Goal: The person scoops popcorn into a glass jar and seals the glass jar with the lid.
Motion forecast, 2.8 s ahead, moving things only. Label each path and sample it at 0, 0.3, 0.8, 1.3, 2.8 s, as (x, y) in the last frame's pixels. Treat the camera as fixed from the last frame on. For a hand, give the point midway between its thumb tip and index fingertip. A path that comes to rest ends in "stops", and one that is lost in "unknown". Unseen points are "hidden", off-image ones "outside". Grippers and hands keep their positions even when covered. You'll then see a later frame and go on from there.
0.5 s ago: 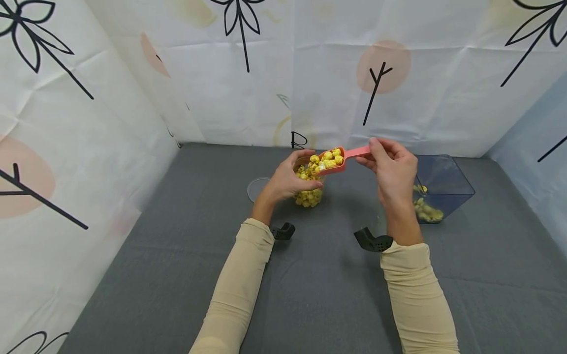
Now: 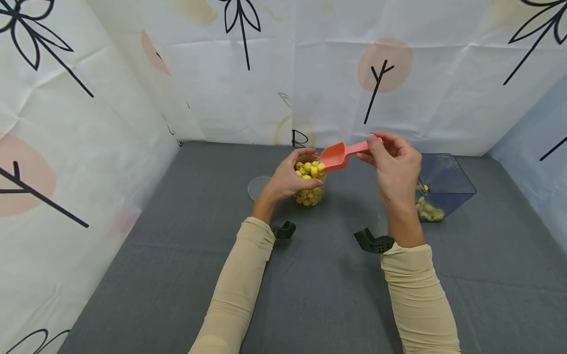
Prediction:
pink plastic scoop: (342, 154) (346, 151) (385, 144) (436, 146) (423, 186)
right hand: (370, 134) (377, 131) (425, 128) (487, 133) (450, 153)

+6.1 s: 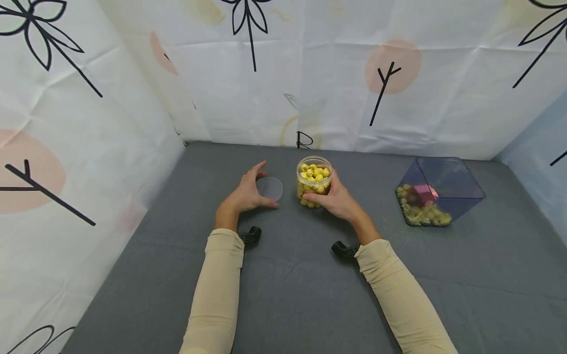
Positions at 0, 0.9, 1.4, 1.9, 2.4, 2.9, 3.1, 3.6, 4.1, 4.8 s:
clear round jar lid: (269, 189) (275, 172) (281, 171) (281, 167) (297, 158) (314, 158) (318, 162) (317, 164) stops
left hand: (270, 182) (272, 164) (282, 163) (282, 157) (299, 153) (319, 155) (325, 157) (327, 161) (329, 162) (328, 166)

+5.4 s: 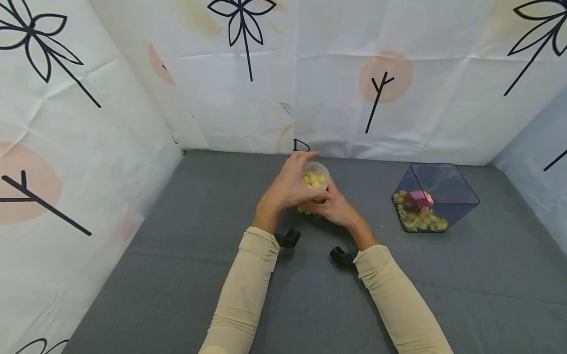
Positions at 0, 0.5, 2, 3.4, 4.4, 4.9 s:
left hand: (324, 172) (296, 162) (316, 188) stops
right hand: (306, 191) (329, 174) (308, 171) stops

